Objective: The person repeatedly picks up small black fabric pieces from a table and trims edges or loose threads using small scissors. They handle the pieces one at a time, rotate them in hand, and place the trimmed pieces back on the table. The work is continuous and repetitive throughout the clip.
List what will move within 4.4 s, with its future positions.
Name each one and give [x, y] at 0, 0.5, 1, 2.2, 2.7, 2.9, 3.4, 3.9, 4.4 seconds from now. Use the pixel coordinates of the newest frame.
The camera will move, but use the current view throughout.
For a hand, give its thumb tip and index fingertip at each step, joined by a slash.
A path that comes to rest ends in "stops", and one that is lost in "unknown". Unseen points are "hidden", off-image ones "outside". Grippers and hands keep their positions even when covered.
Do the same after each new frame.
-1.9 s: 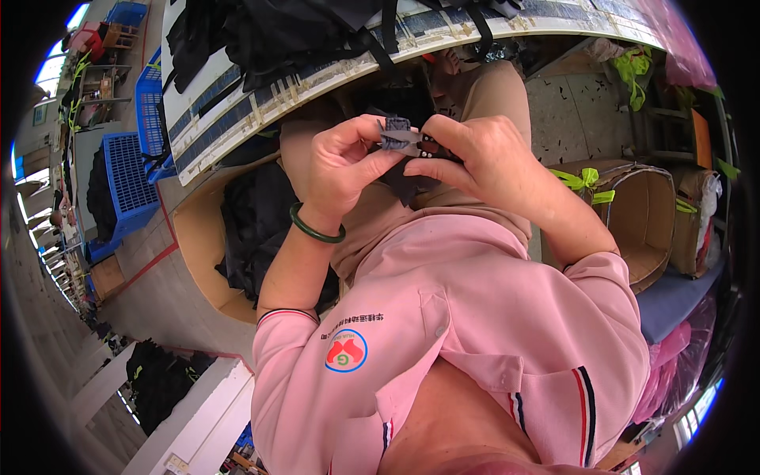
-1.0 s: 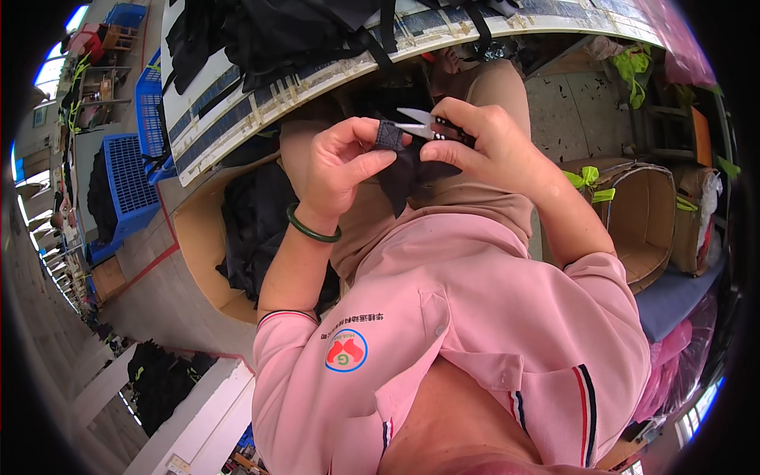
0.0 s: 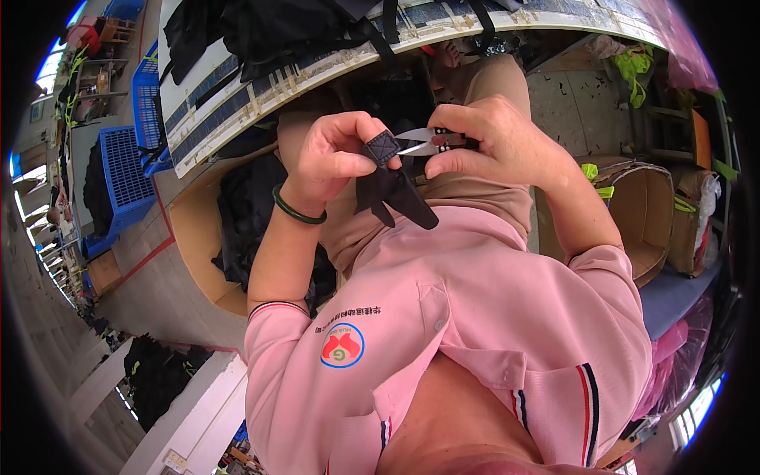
small thread snips with dark handles: [438, 140] [435, 145] [429, 153] [425, 159] [428, 160] [441, 126] [442, 104] outside [360, 19]
black fabric piece with stitched strap: [389, 186] [389, 188] [388, 192] [391, 196] [390, 198] [391, 194] [369, 198] [296, 256] hidden
left hand: [367, 170]/[375, 155] [365, 172]/[377, 158] [369, 176]/[387, 162] [377, 177]/[390, 164] [377, 179]/[394, 164] [372, 177]/[390, 163] [354, 192]/[360, 180] [301, 235]/[296, 227] [308, 31]/[308, 24]
right hand: [432, 176]/[444, 140] [432, 182]/[442, 144] [426, 187]/[432, 150] [425, 194]/[430, 152] [425, 186]/[438, 157] [429, 157]/[447, 131] [429, 124]/[443, 104] outside [349, 22]/[350, 11]

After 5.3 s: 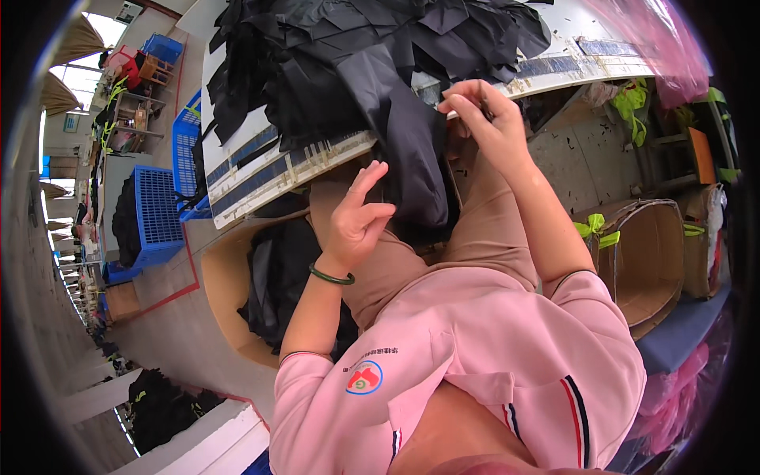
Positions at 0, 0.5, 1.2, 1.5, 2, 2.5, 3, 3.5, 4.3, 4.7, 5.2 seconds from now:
small thread snips with dark handles: [452, 106] [434, 206] [427, 153] [445, 159] [419, 147] [456, 127] [457, 165] [437, 180] [444, 159] [425, 158] [423, 168]
black fabric piece with stitched strap: [401, 137] [454, 264] [401, 217] [357, 154] [347, 175] [369, 151] [398, 187] [400, 202] [415, 211] [409, 209] [409, 213]
left hand: [388, 212]/[392, 209] [429, 302]/[432, 303] [387, 232]/[368, 182] [333, 183]/[332, 158] [324, 188]/[326, 158] [295, 190]/[294, 177] [408, 203]/[390, 182] [403, 210]/[389, 199] [402, 191]/[396, 169] [401, 201]/[394, 187] [396, 204]/[392, 196]
right hand: [456, 99]/[450, 98] [417, 205]/[427, 224] [399, 185]/[404, 174] [412, 168]/[412, 149] [390, 164]/[388, 147] [411, 150]/[422, 144] [409, 179]/[424, 169] [418, 193]/[417, 171] [411, 183]/[413, 173] [397, 178]/[403, 173] [408, 183]/[406, 191]

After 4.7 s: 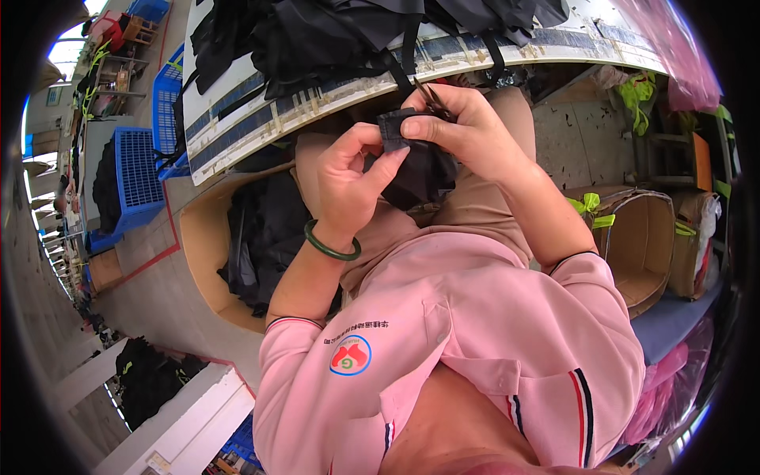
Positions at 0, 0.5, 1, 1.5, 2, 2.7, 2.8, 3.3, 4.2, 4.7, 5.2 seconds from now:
small thread snips with dark handles: [436, 107] [432, 118] [442, 112] [416, 160] [417, 156] [423, 158] [426, 159] [430, 159] [436, 161] [437, 165] [445, 173]
black fabric piece with stitched strap: [413, 163] [413, 168] [408, 156] [395, 131] [404, 133] [410, 137] [410, 137] [413, 147] [420, 192] [421, 196] [407, 223]
left hand: [403, 154]/[397, 137] [399, 156]/[395, 147] [390, 154]/[382, 144] [384, 149]/[373, 135] [393, 156]/[384, 147] [403, 162]/[391, 154] [400, 161]/[391, 154] [401, 168]/[391, 159] [398, 183]/[397, 166] [405, 192]/[407, 173] [389, 209]/[398, 195]
right hand: [402, 126]/[408, 122] [414, 134]/[411, 143] [426, 131]/[431, 122] [402, 173]/[414, 190] [399, 176]/[425, 171] [403, 176]/[430, 177] [405, 175]/[431, 177] [412, 172]/[431, 178] [424, 190]/[455, 172] [426, 187]/[453, 175] [438, 205]/[461, 187]

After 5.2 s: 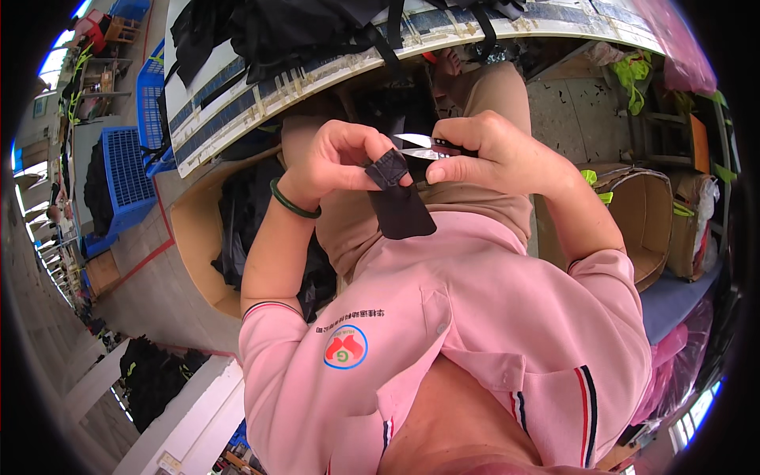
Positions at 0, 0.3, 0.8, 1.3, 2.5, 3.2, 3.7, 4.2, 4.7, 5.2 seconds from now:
small thread snips with dark handles: [437, 147] [438, 166] [438, 165] [431, 174] [446, 136] [429, 137] [427, 140] [450, 101] [426, 107] [441, 140]
black fabric piece with stitched strap: [398, 202] [388, 216] [386, 214] [389, 224] [413, 171] [407, 159] [405, 162] [356, 164] hidden hidden
left hand: [378, 187]/[388, 172] [368, 192]/[385, 181] [367, 191]/[385, 182] [377, 196]/[396, 189] [398, 154]/[401, 141] [397, 142]/[397, 127] [399, 144]/[401, 127] [333, 180]/[331, 171] [289, 110]/[291, 105] outside
right hand: [431, 181]/[455, 162] [436, 201]/[446, 167] [436, 202]/[445, 165] [434, 206]/[444, 170] [431, 168]/[458, 148] [417, 166]/[447, 143] [415, 160]/[447, 140] [434, 112]/[449, 101] [408, 121]/[422, 105] [426, 151]/[439, 145]

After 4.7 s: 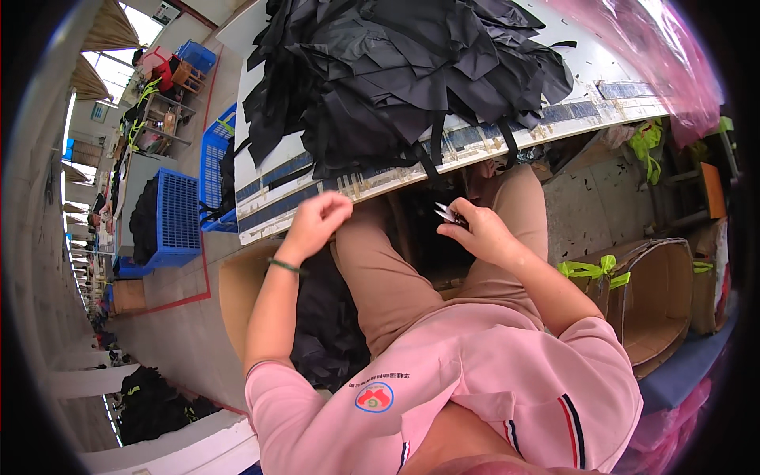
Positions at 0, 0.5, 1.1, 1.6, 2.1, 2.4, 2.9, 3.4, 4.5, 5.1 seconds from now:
small thread snips with dark handles: [457, 218] [469, 245] [476, 242] [454, 187] [479, 183] [468, 207] [477, 220] [456, 225] [453, 210] [451, 204]
black fabric piece with stitched strap: hidden [370, 57] [382, 66] [347, 210] [402, 216] [424, 239] [431, 245] [423, 255] [433, 250] [430, 254]
left hand: [348, 213]/[350, 208] [367, 83]/[365, 71] [363, 91]/[363, 83] [303, 226]/[311, 198] [344, 238]/[343, 233] [363, 234]/[353, 211] [428, 244]/[416, 224] [405, 243]/[404, 232] [425, 239]/[416, 219] [415, 236]/[412, 226]
right hand: [442, 230]/[454, 216] [456, 255]/[467, 249] [465, 250]/[472, 247] [434, 191]/[426, 183] [443, 201]/[456, 203] [436, 224]/[450, 208] [439, 233]/[452, 219] [435, 237]/[439, 218] [420, 223]/[425, 208] [427, 219]/[422, 213]

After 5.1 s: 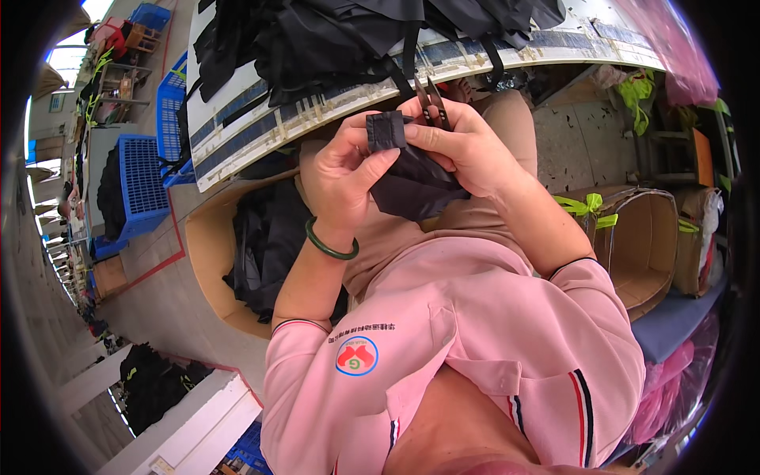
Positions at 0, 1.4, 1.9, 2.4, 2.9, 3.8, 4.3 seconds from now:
small thread snips with dark handles: [435, 112] [410, 164] [408, 159] [415, 157] [420, 158] [439, 161] [437, 164]
black fabric piece with stitched strap: [410, 172] [387, 129] [394, 130] [397, 134] [402, 142] [409, 175] [413, 181]
left hand: [391, 152]/[386, 140] [374, 145]/[369, 138] [390, 154]/[378, 147] [392, 156]/[383, 149] [398, 166]/[389, 157] [399, 184]/[398, 170] [401, 188]/[401, 173]
right hand: [405, 129]/[399, 123] [396, 183]/[412, 192] [390, 185]/[414, 178] [397, 180]/[415, 175] [402, 175]/[422, 185] [425, 193]/[447, 174] [426, 197]/[450, 173]

